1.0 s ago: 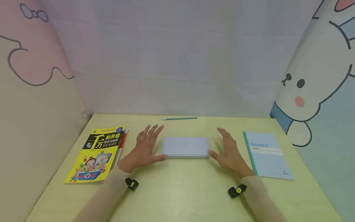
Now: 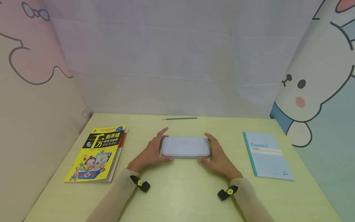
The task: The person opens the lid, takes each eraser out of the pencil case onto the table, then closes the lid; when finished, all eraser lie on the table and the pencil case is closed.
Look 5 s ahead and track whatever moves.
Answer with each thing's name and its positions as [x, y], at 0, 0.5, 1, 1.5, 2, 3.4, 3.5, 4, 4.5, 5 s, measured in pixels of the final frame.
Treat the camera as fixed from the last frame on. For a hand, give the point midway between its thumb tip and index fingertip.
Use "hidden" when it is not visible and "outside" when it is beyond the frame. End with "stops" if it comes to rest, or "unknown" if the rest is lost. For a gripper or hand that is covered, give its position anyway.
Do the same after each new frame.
right hand: [201, 146] [196, 145] [194, 145] [194, 145] [195, 146] [194, 147] [193, 147] [196, 142] [202, 136] [205, 130]

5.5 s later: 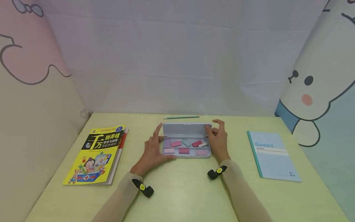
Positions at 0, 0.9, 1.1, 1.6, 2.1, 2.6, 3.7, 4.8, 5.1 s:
white eraser: [203, 145] [203, 145] [203, 145] [203, 145] [203, 145] [203, 145] [203, 145] [203, 143] [205, 138]
right hand: [209, 123] [209, 125] [209, 125] [208, 125] [208, 126] [207, 125] [205, 141] [205, 142] [209, 138]

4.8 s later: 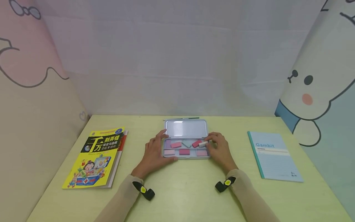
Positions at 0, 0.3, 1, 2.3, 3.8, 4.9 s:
white eraser: [203, 144] [206, 139] [216, 135] stops
dark pink eraser: [196, 144] [196, 144] [196, 144] [196, 144] [196, 144] [206, 135]
right hand: [205, 143] [209, 138] [218, 134] [221, 128] [196, 141] [205, 130]

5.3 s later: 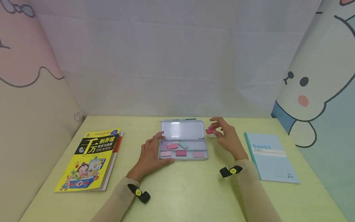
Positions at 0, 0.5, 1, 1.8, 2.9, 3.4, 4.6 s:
dark pink eraser: [210, 131] [221, 128] [224, 131] [225, 135] stops
right hand: [210, 126] [220, 123] [223, 126] [224, 130] [222, 129] [219, 125] [194, 133]

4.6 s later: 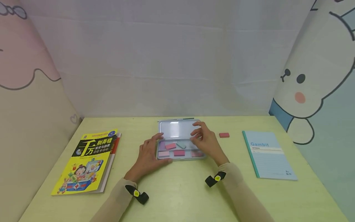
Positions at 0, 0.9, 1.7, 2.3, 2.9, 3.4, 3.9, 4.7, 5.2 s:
pale blue-green eraser: [181, 145] [181, 145] [180, 145] [183, 143] [199, 135] [210, 136] [212, 140] stops
right hand: [191, 132] [183, 140] [183, 140] [189, 135] [205, 126] [215, 125] [216, 130] [215, 128] [205, 129]

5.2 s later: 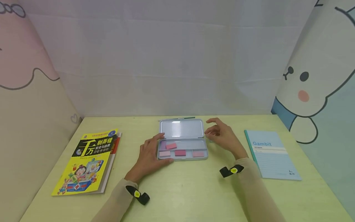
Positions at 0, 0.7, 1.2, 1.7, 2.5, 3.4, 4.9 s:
medium pink eraser: [171, 146] [171, 146] [171, 146] [171, 146] [172, 145] [180, 141] [223, 141]
right hand: [206, 129] [185, 138] [174, 142] [171, 144] [171, 143] [179, 136] [220, 138]

